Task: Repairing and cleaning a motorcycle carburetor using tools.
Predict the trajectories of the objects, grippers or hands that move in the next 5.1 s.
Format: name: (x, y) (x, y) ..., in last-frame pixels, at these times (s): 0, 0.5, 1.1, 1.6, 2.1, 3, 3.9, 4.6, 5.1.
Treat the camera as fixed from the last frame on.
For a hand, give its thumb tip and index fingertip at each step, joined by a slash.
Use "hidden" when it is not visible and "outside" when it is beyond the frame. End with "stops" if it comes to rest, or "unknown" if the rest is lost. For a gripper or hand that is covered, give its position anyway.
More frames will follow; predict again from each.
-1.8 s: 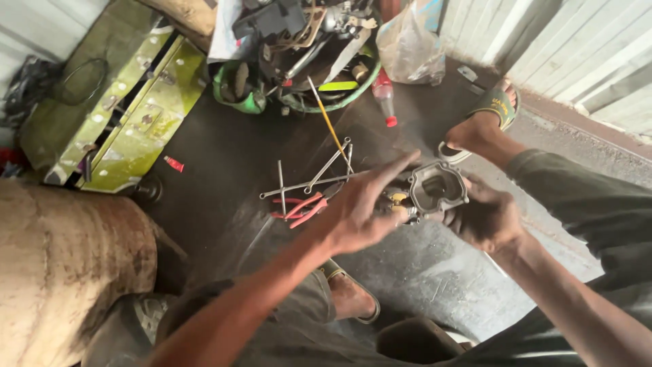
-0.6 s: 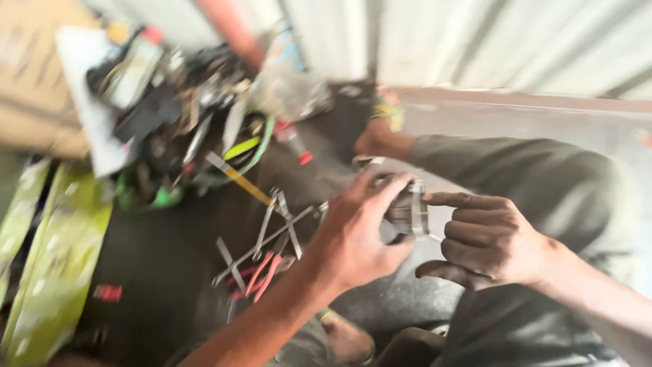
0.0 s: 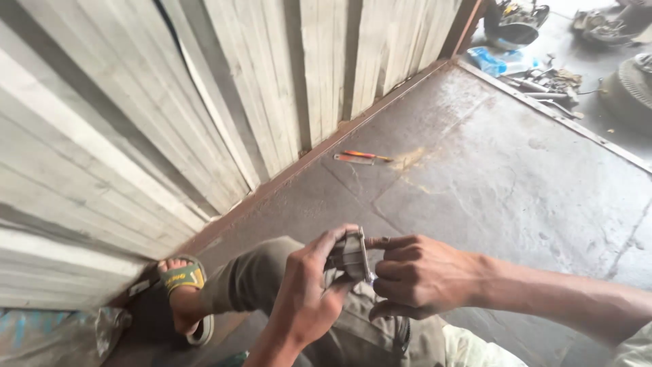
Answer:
metal carburetor float bowl: (351, 257) (352, 259) (326, 272) (245, 334) outside outside outside outside (273, 314)
left hand: (354, 272)/(356, 226) (356, 278)/(355, 236) (332, 281)/(324, 239) (229, 352)/(231, 302) outside outside outside outside outside
right hand: (377, 323)/(394, 297) (386, 341)/(400, 310) outside/(387, 338) (315, 342)/(315, 329) outside outside outside outside (280, 309)/(270, 301)

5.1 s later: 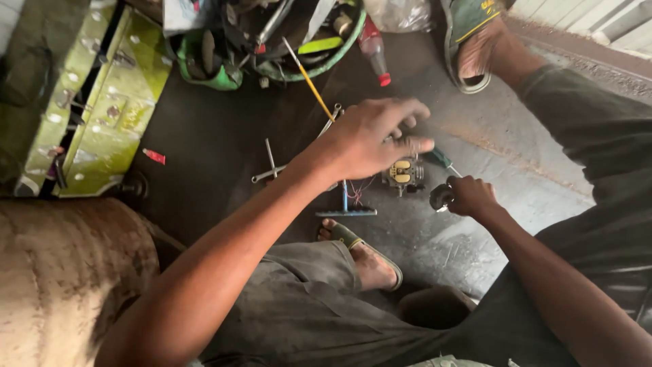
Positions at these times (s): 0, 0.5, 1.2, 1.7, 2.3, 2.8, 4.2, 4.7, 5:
metal carburetor float bowl: (441, 199) (429, 175) hidden hidden hidden hidden hidden hidden hidden
carburetor body with yellow floats: (403, 174) (403, 174) (394, 170) (388, 167) (406, 172) stops
left hand: (431, 147)/(423, 115) (403, 171)/(401, 131) (406, 173)/(407, 136) (354, 195)/(350, 186) (384, 166)/(383, 162) (391, 165)/(389, 160) (394, 171)/(389, 162) (392, 170)/(388, 166) (391, 171)/(389, 169)
right hand: (451, 204)/(450, 190) (428, 182)/(428, 164) (407, 180)/(400, 160) (399, 183)/(396, 152) (410, 183)/(406, 153) (412, 181)/(406, 151) (404, 185)/(408, 155) stops

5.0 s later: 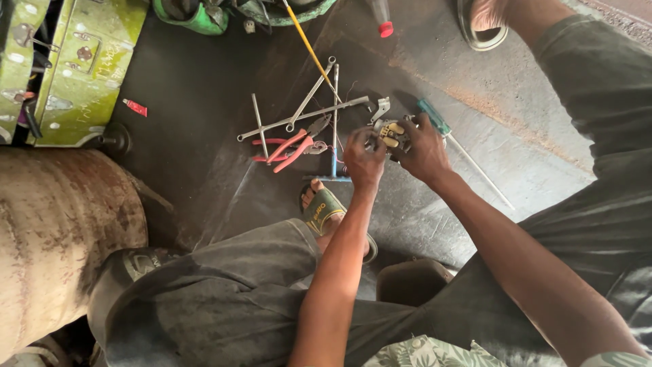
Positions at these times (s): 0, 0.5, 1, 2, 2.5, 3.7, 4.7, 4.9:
carburetor body with yellow floats: (390, 136) (391, 136) (391, 136) (392, 137) (397, 135) (399, 146) stops
left hand: (378, 138)/(376, 136) (381, 138)/(376, 135) (379, 139)/(374, 136) (380, 139)/(372, 133) (381, 138)/(375, 129) (385, 131)/(392, 121) stops
right hand: (391, 150)/(399, 121) (392, 150)/(400, 121) (392, 151)/(400, 120) (393, 151)/(398, 119) (395, 135)/(397, 119) (409, 131)/(409, 125) (412, 133)/(411, 129) (412, 134)/(414, 129)

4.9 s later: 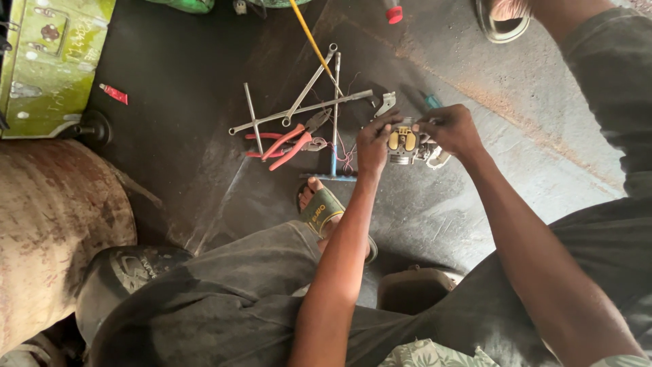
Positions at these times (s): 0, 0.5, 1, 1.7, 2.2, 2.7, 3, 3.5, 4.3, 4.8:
long green-handled screwdriver: (435, 104) (435, 104) (435, 104) (435, 104) (435, 104) (435, 104) (435, 104) (462, 136) (464, 112) (580, 75)
left hand: (391, 126)/(399, 117) (388, 124)/(389, 116) (392, 124)/(393, 122) (394, 129)/(392, 122) (388, 119)/(384, 120) (378, 133)/(378, 122) (396, 134)/(377, 106) (423, 155)/(371, 107) (419, 160)/(379, 111) (412, 162)/(377, 116)
right hand: (416, 128)/(419, 123) (414, 126)/(416, 121) (414, 125)/(414, 119) (415, 125)/(415, 120) (414, 123)/(414, 118) (428, 119)/(425, 110) (464, 113)/(458, 102) (459, 141)/(453, 124) (459, 97)/(460, 92) (516, 74)/(523, 68)

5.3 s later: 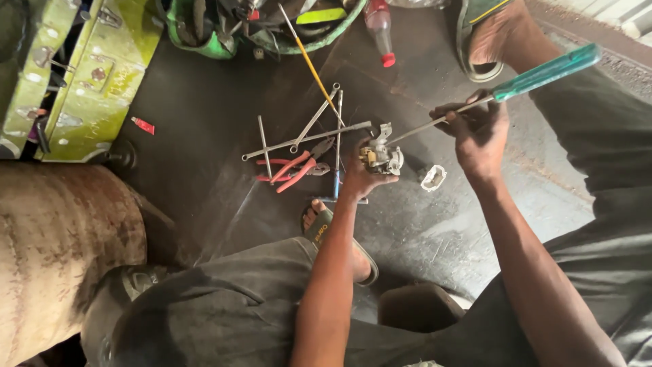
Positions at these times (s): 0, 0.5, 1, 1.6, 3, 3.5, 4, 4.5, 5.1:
carburetor body with yellow floats: (381, 156) (384, 157) (385, 157) (386, 157) (392, 161) (397, 159) (394, 161) stops
long green-handled screwdriver: (491, 98) (469, 103) (469, 105) (469, 105) (489, 102) (472, 144) stops
left hand: (397, 180)/(371, 137) (399, 180)/(376, 138) (400, 182)/(372, 137) (400, 181)/(372, 137) (414, 182)/(378, 137) (390, 148)/(382, 136) (385, 146)/(385, 140) (383, 147)/(382, 141) (380, 147)/(381, 140)
right hand: (451, 115)/(472, 99) (433, 121)/(451, 106) (433, 120)/(449, 106) (434, 119)/(449, 105) (479, 118)/(482, 108) (428, 146)/(424, 122) (400, 175)/(396, 139) (398, 172)/(397, 135) (407, 147)/(403, 139)

